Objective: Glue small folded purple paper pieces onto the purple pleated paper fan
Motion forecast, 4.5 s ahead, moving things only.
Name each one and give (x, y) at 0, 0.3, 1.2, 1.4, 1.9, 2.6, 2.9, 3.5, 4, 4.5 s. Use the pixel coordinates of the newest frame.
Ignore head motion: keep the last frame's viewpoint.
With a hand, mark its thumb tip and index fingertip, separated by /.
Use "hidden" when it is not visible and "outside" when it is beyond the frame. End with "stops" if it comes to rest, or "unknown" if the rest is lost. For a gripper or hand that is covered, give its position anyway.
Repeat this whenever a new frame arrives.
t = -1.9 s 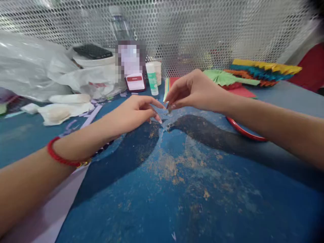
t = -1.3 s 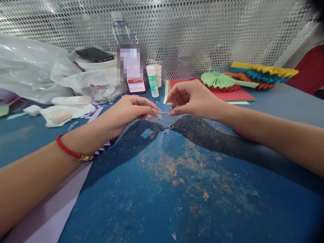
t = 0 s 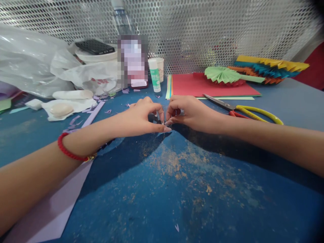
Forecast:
small scrap of clear film: (166, 124) (167, 121) (168, 122) (168, 119) (171, 123) (172, 120) (173, 119) (172, 119) (174, 120) (177, 116)
left hand: (170, 130)/(162, 123) (168, 126)/(164, 124) (165, 118)/(160, 117) (164, 117)/(159, 117) (166, 125)/(162, 119) (169, 119)/(168, 120) (170, 118)/(163, 125) (169, 118)/(164, 121) (171, 122)/(168, 127) (172, 121)/(167, 127)
right hand: (170, 120)/(171, 122) (170, 118)/(170, 119) (169, 121)/(171, 120) (171, 118)/(173, 119) (177, 125)/(176, 119) (178, 113)/(176, 115) (175, 114)/(176, 114) (172, 111)/(175, 111) (175, 117)/(172, 116) (174, 117)/(174, 117)

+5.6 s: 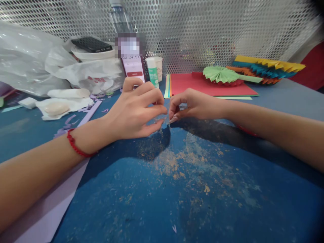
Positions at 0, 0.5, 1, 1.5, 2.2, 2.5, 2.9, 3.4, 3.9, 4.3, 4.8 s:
small scrap of clear film: (168, 117) (170, 116) (169, 119) (166, 118) (167, 119) (166, 117) (166, 112) (160, 129) (160, 132) (161, 126) (162, 134)
left hand: (164, 118)/(162, 113) (170, 122)/(165, 119) (169, 120)/(164, 122) (166, 114)/(163, 115) (167, 116)/(162, 118) (166, 113)/(161, 114) (165, 116)/(161, 115) (155, 129)/(158, 127) (157, 136)/(160, 132) (161, 132)/(161, 131) (161, 132)/(158, 131)
right hand: (171, 120)/(171, 120) (170, 114)/(171, 112) (171, 119)/(171, 117) (170, 115)/(172, 115) (169, 122)/(170, 120) (169, 119)/(169, 118) (169, 109)/(170, 110) (165, 132)/(162, 129) (163, 128)/(162, 130) (161, 123)/(161, 124) (158, 140)/(163, 134)

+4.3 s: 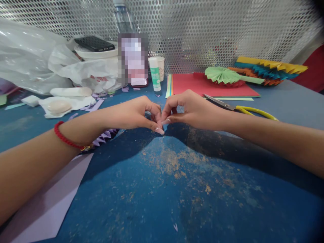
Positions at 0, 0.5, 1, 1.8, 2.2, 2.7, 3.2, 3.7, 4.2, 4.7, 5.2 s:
small scrap of clear film: (163, 126) (163, 134) (156, 135) (165, 133) (169, 124) (167, 124) (165, 124) (162, 124) (166, 119) hidden hidden
left hand: (163, 131)/(162, 131) (163, 132)/(159, 131) (152, 136)/(154, 129) (164, 141)/(163, 139) (163, 135)/(155, 146) (172, 136)/(157, 148) (176, 133)/(160, 144) (157, 118)/(158, 123) (159, 116)/(162, 118) (159, 104)/(162, 103) (100, 88)/(115, 92)
right hand: (163, 122)/(163, 123) (160, 139)/(164, 134) (160, 137)/(164, 137) (169, 126)/(169, 125) (173, 120)/(168, 118) (171, 121)/(168, 118) (163, 141)/(163, 141) (164, 127)/(167, 127) (169, 121)/(171, 118) (156, 110)/(158, 109) (140, 95)/(136, 93)

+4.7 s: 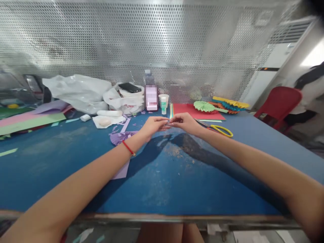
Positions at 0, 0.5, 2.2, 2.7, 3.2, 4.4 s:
left hand: (170, 121)/(171, 121) (152, 115)/(154, 116) unknown
right hand: (168, 124)/(168, 124) (162, 117)/(160, 116) (171, 133)/(166, 133) outside (162, 185)/(168, 151) (147, 235)/(136, 184)

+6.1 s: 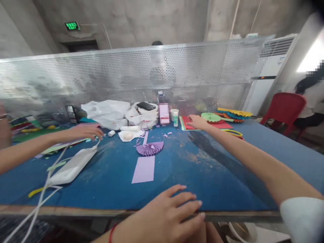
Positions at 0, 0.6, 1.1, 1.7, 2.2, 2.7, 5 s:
green and white glue stick: (175, 119) (176, 119) (196, 128) (202, 130) (200, 133) (203, 130) (203, 131)
white power strip with cord: (74, 166) (74, 166) (74, 166) (74, 166) (101, 152) hidden (101, 151)
left hand: (194, 224)/(202, 216) (198, 200)/(206, 187) (199, 230)/(209, 199) (79, 154)/(66, 151) (104, 153)/(95, 147) unknown
right hand: (187, 124)/(188, 120) (172, 121)/(174, 119) (191, 130)/(194, 130) (196, 132)/(200, 131) (195, 133)/(199, 131) (198, 131)/(201, 130) (198, 129)/(198, 128)

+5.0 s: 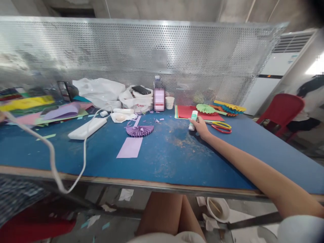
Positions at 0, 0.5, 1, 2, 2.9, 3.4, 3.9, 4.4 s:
green and white glue stick: (193, 120) (192, 121) (192, 120) (193, 115) (180, 130) (176, 128) (168, 125) (173, 127)
white power strip with cord: (89, 128) (88, 127) (87, 126) (107, 115) (116, 118) stops
right hand: (189, 118)/(189, 117) (188, 118)/(190, 120) (187, 118)/(191, 120) (189, 115)/(194, 115) (170, 123)/(180, 131) (167, 120)/(175, 128) (160, 116)/(168, 124) (163, 116)/(172, 124)

